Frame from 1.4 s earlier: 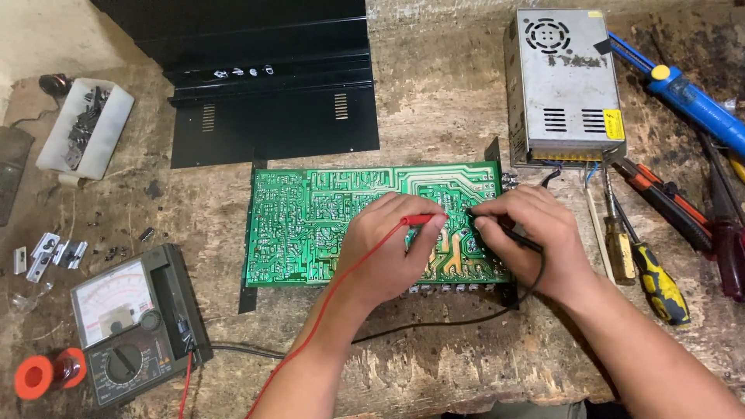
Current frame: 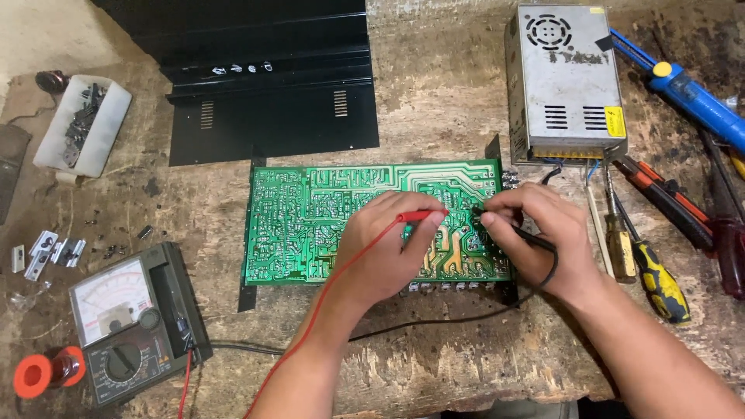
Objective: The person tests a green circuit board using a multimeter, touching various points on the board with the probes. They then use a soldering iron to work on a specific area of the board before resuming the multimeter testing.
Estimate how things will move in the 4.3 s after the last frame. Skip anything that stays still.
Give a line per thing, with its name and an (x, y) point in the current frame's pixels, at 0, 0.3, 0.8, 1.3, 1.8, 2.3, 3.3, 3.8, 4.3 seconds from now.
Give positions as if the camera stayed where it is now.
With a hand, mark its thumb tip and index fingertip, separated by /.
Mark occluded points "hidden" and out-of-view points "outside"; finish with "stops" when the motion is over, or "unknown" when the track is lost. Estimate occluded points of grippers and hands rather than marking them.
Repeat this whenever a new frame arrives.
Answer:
black multimeter probe: (518, 232) (501, 236) (503, 240) (501, 236) (490, 237) stops
left hand: (441, 213)/(446, 214) (434, 213)/(437, 217) (436, 215)/(440, 218) (433, 209)/(434, 214) (431, 212)/(434, 219) (429, 211)/(433, 219) (422, 222)/(427, 233) (422, 219)/(430, 226) (422, 221)/(424, 223)
right hand: (482, 211)/(483, 208) (474, 230)/(470, 224) (474, 232)/(472, 234) (473, 229)/(468, 228) (463, 234)/(457, 231) (464, 235)/(457, 233) (472, 236)/(465, 229) (467, 242)/(462, 233) (465, 237)/(461, 234)

